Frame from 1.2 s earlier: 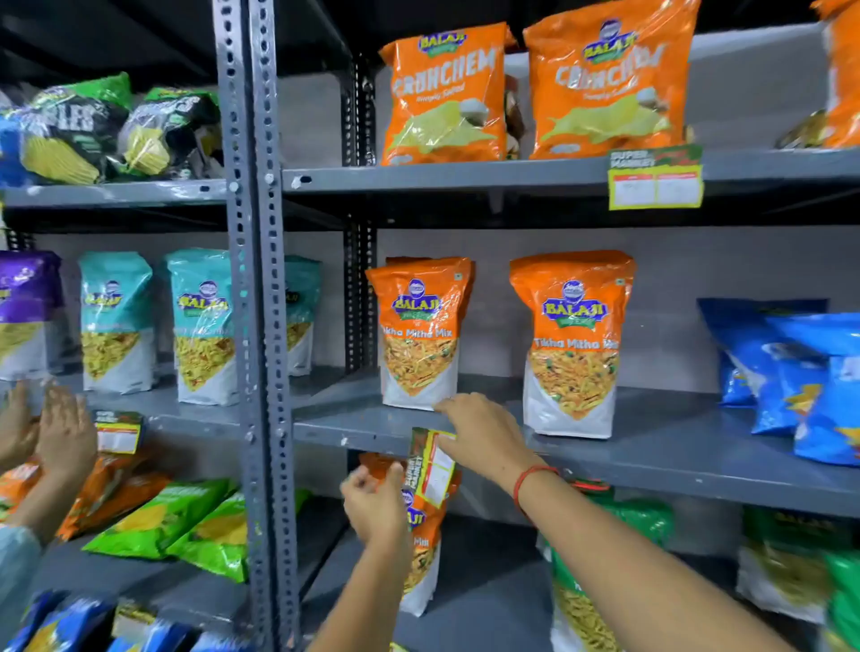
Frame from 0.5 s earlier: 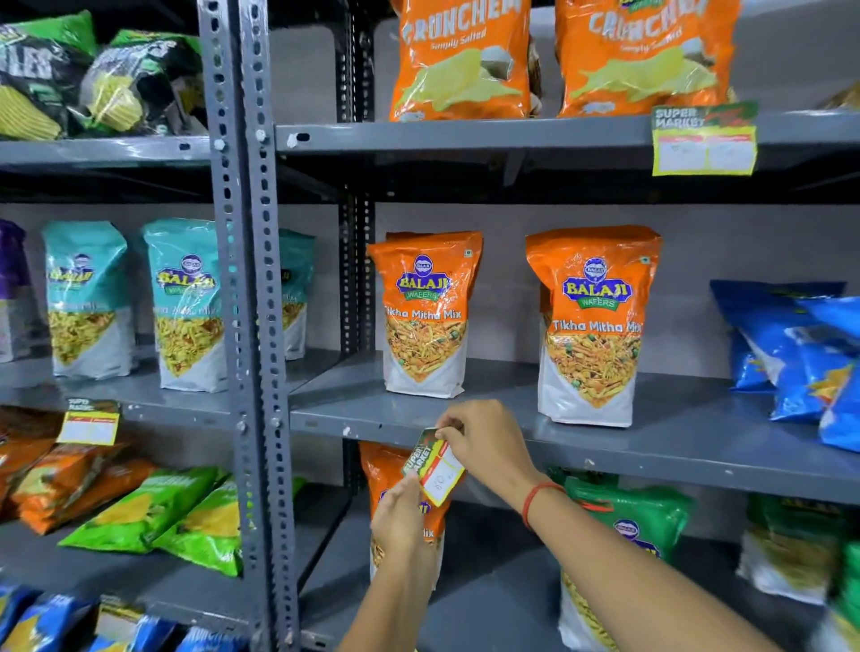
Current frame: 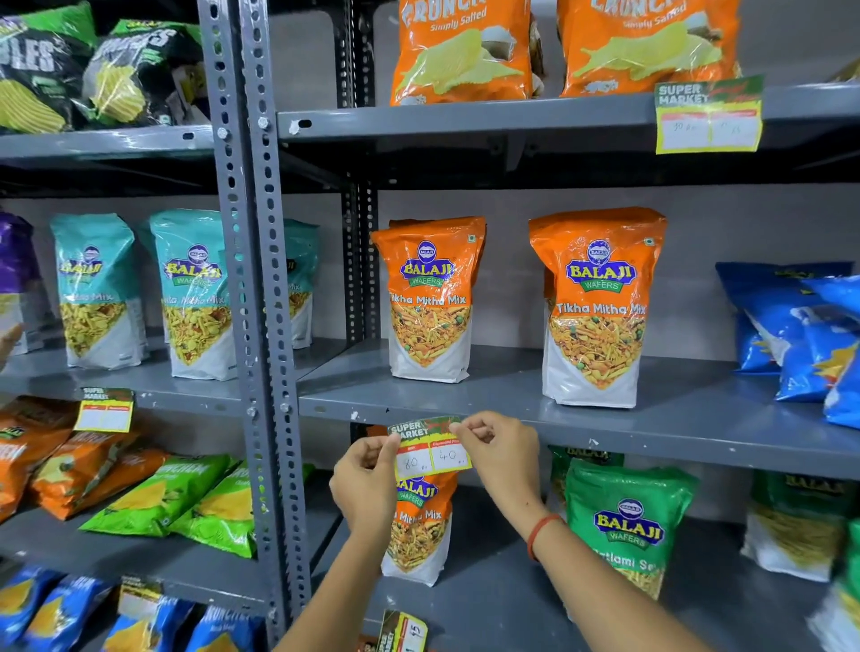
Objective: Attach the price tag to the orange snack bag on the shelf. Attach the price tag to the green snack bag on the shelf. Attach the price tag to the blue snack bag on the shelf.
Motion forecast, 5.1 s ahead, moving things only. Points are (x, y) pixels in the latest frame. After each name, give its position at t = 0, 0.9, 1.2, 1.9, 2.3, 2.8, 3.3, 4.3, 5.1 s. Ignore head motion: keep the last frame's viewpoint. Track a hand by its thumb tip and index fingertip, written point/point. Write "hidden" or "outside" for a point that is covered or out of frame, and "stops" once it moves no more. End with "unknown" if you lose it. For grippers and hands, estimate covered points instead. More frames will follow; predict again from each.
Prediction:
left hand: (394, 434)/(396, 445) (402, 420)/(398, 430) (406, 415)/(393, 432) (814, 380)/(784, 372) outside outside outside outside outside
right hand: (454, 423)/(461, 437) (461, 421)/(475, 441) (461, 419)/(485, 442) (824, 456)/(828, 486) outside outside outside outside outside

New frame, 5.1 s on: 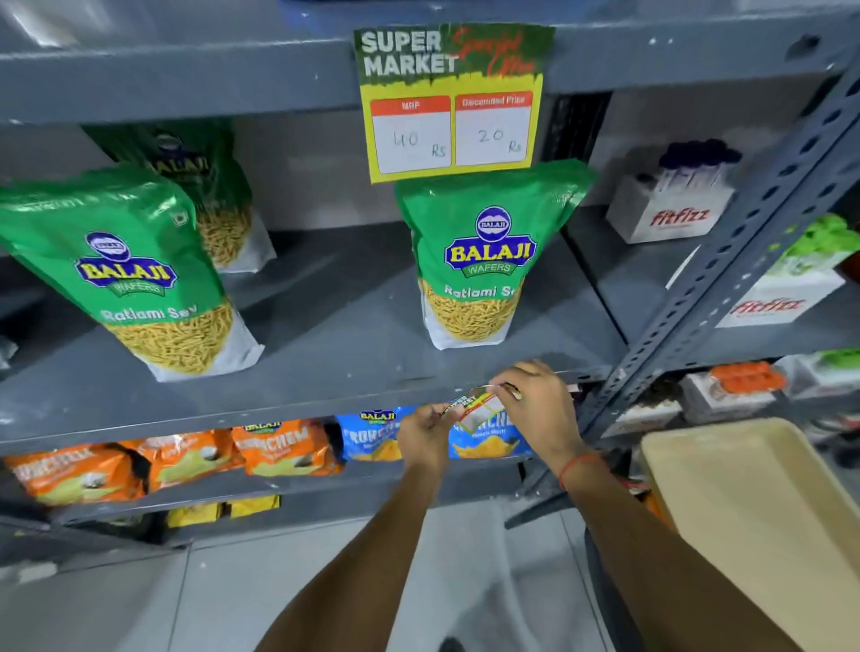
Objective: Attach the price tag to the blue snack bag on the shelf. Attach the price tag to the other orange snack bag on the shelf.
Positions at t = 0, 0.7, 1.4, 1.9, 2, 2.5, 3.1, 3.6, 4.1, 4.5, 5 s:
left hand: (461, 409)/(458, 417) (437, 413)/(437, 416) (448, 414)/(449, 416) (441, 385)/(439, 390) (443, 382)/(437, 390) (286, 447)/(276, 458) outside outside outside outside outside
right hand: (496, 392)/(498, 391) (508, 411)/(507, 412) (500, 408)/(500, 405) (492, 388)/(498, 386) (493, 384)/(513, 375) (388, 415)/(399, 397) outside outside outside outside outside

